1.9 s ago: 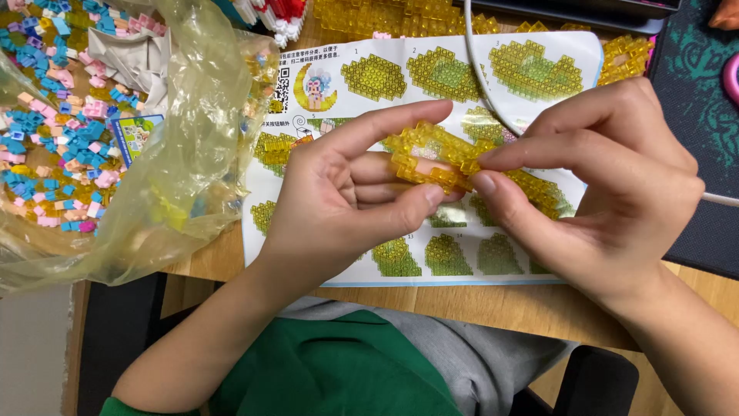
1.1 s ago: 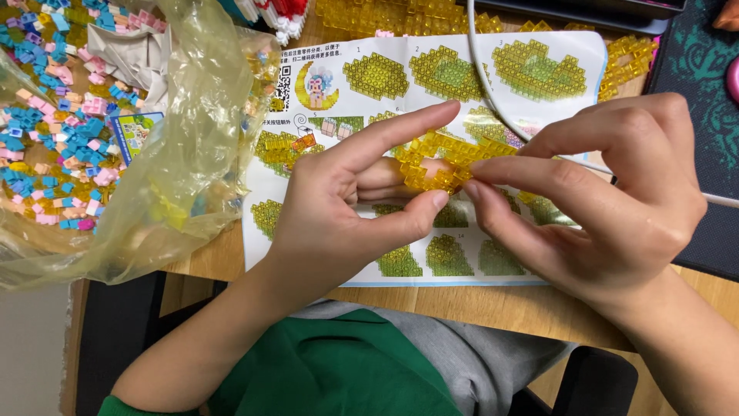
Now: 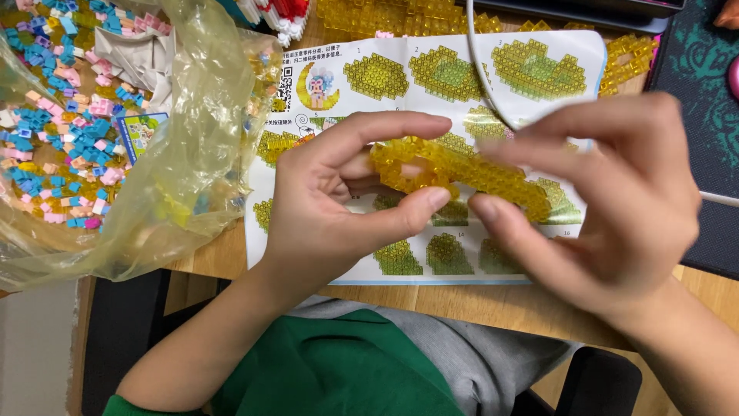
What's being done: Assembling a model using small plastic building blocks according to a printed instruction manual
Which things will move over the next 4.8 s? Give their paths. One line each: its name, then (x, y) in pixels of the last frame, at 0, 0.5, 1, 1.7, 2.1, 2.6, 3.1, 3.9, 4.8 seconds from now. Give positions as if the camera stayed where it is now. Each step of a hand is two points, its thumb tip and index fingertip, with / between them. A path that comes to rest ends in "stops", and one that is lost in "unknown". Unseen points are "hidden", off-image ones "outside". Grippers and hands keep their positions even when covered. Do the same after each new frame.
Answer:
translucent yellow block assembly: (460, 173) (458, 177) (460, 154) (457, 152) (455, 152) (466, 159) (456, 167) (455, 170) (459, 157)
left hand: (443, 200)/(442, 131) (442, 203)/(444, 151) (447, 188)/(423, 104) (452, 189)/(425, 117) (451, 187)/(425, 120) (445, 200)/(422, 107) (437, 180)/(430, 119) (431, 180)/(429, 118) (426, 180)/(418, 119)
right hand: (483, 191)/(499, 144) (472, 193)/(464, 164) (474, 184)/(475, 149) (466, 179)/(468, 159) (467, 180)/(471, 156) (484, 167)/(481, 109) (471, 167)/(467, 154) (481, 174)/(473, 161) (473, 185)/(482, 155)

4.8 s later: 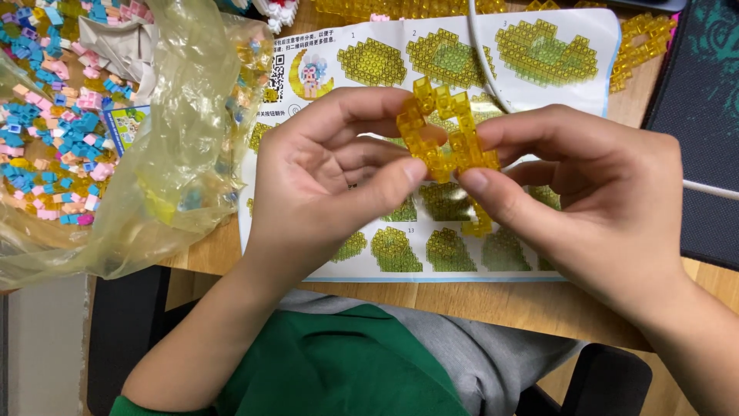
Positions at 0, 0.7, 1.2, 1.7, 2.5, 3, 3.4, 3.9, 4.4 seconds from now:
translucent yellow block assembly: (454, 148) (453, 154) (453, 152) (452, 174) (446, 176) (463, 177) (457, 186) (430, 187) (430, 187)
left hand: (418, 172)/(410, 107) (441, 186)/(413, 114) (436, 173)/(411, 99) (408, 204)/(401, 163) (408, 200)/(399, 152) (413, 203)/(411, 166) (406, 213)/(414, 179) (401, 236)/(419, 203) (405, 219)/(418, 199)
right hand: (470, 178)/(480, 145) (466, 183)/(469, 156) (462, 182)/(461, 152) (448, 178)/(449, 147) (502, 157)/(468, 143) (527, 122)/(496, 113) (523, 127)/(488, 119) (499, 158)/(476, 138) (441, 202)/(425, 134)

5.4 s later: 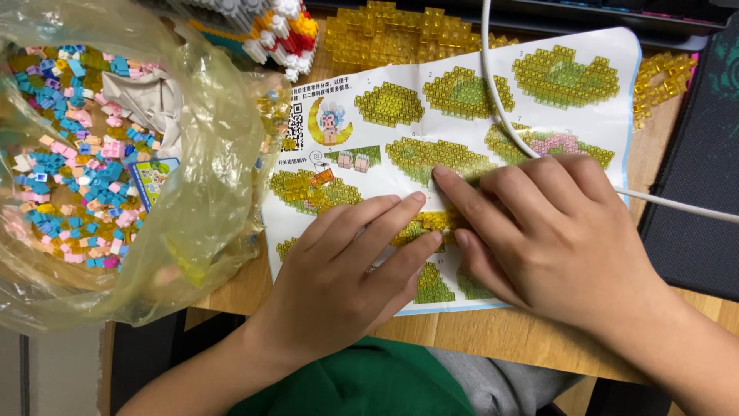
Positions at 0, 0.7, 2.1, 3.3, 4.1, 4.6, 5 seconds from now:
translucent yellow block assembly: (441, 222) (441, 222) (441, 222) (443, 217) (443, 215) (460, 213) (462, 214)
left hand: (416, 251)/(434, 235) (413, 254)/(424, 238) (321, 325)/(322, 314) (428, 235)/(422, 201) (432, 240)/(423, 203) (431, 243)/(424, 206) (427, 233)/(437, 221)
right hand: (456, 226)/(440, 174) (467, 230)/(454, 175) (282, 193)/(321, 202) (459, 229)/(451, 213) (452, 231)/(442, 216) (484, 249)/(449, 218) (472, 243)/(456, 222)

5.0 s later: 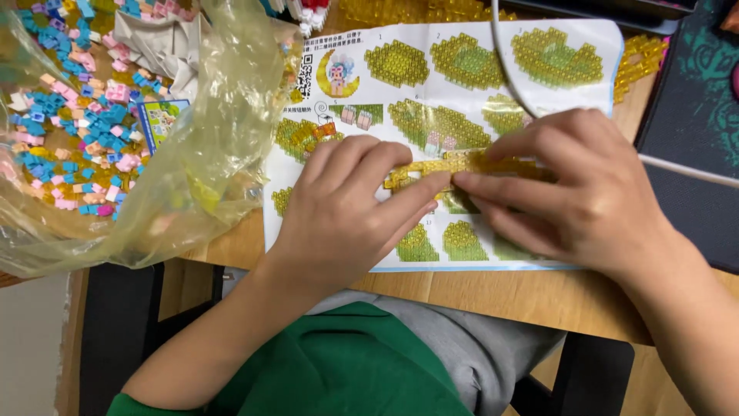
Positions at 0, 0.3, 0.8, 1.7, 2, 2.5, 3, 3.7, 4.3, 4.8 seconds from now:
translucent yellow block assembly: (464, 168) (477, 169) (463, 174) (426, 180) (426, 178) (422, 178) (420, 179) (470, 173) stops
yellow plastic bag of blocks: (133, 118) (133, 118) (133, 118) (133, 118) (133, 118) (133, 118) (133, 118) (133, 118) (161, 112) (167, 113)
left hand: (430, 189)/(441, 173) (440, 189)/(433, 187) (269, 162)/(298, 109) (326, 170)/(313, 138) (326, 174)/(314, 144) (342, 199)/(319, 180) (268, 170)/(277, 125) (146, 306)/(83, 219) (26, 260)/(54, 245) outside
right hand: (472, 197)/(458, 175) (467, 196)/(465, 181) (446, 181)/(449, 162) (432, 179)/(426, 169) (438, 180)/(433, 170) (436, 186)/(429, 172) (438, 188)/(430, 172) (142, 241)/(103, 198) (198, 219)/(179, 201) (202, 225)/(183, 202)

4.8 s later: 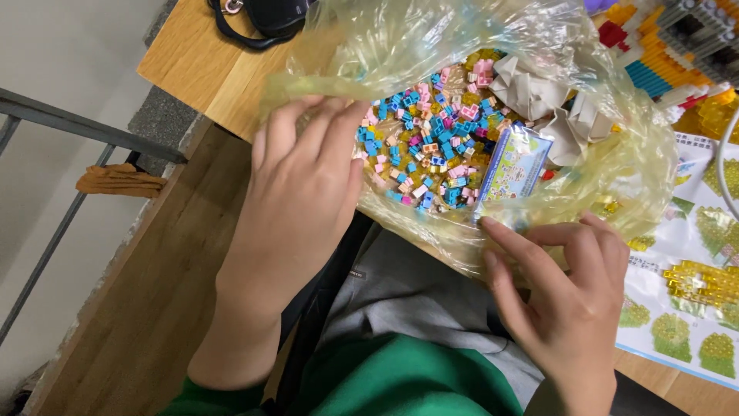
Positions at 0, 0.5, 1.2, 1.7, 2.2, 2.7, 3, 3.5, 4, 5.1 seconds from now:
yellow plastic bag of blocks: (473, 136) (483, 127) (476, 117) (476, 113) (468, 111) (468, 111) (472, 115) (482, 117) (461, 113) (455, 115)
left hand: (356, 159)/(365, 106) (339, 165)/(371, 122) (345, 141)/(347, 104) (337, 137)/(346, 102) (336, 143)/(336, 118) (335, 141)/(338, 113) (357, 130)/(359, 104) (366, 128)/(382, 90) (373, 136)/(374, 121) (383, 69)/(443, 25)
right hand: (494, 250)/(491, 225) (507, 222)/(491, 215) (421, 173)/(385, 129) (405, 120)/(395, 93) (390, 123)/(378, 94) (403, 102)/(416, 94) (484, 122)/(500, 127) (456, 150)/(463, 154) (574, 93)/(585, 29) (571, 114)/(532, 93)

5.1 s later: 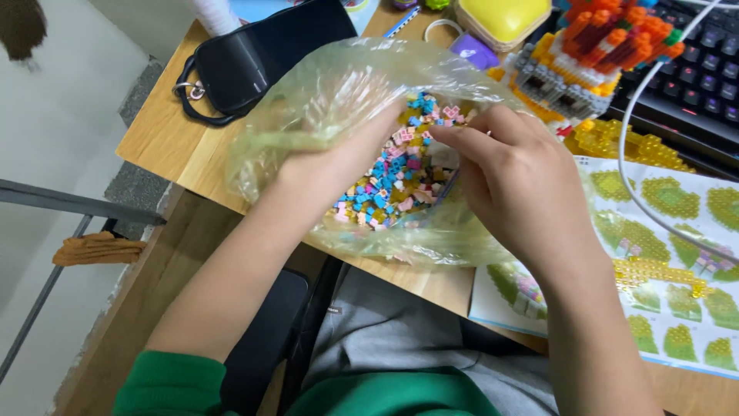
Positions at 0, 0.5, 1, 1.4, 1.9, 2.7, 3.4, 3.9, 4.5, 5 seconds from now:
translucent yellow block assembly: (654, 274) (654, 274) (654, 274) (654, 274) (681, 277) (662, 271) (667, 271) stops
yellow plastic bag of blocks: (393, 153) (378, 160) stops
small translucent yellow brick: hidden (446, 180) (575, 304) (644, 335) (721, 304) (648, 281) (658, 279) stops
left hand: (324, 123)/(370, 84) (440, 187)/(448, 173) (581, 311)/(577, 295) (656, 349)/(639, 328) (630, 295)/(637, 247) (618, 280)/(641, 256) stops
right hand: (468, 145)/(437, 132) (546, 182)/(569, 147) (609, 238)/(610, 203) (643, 343)/(665, 340) (721, 307)/(736, 309) (651, 285)/(660, 275) (667, 285)/(663, 277) (662, 285)/(666, 279) (663, 284)/(662, 274) (659, 282)/(667, 279)

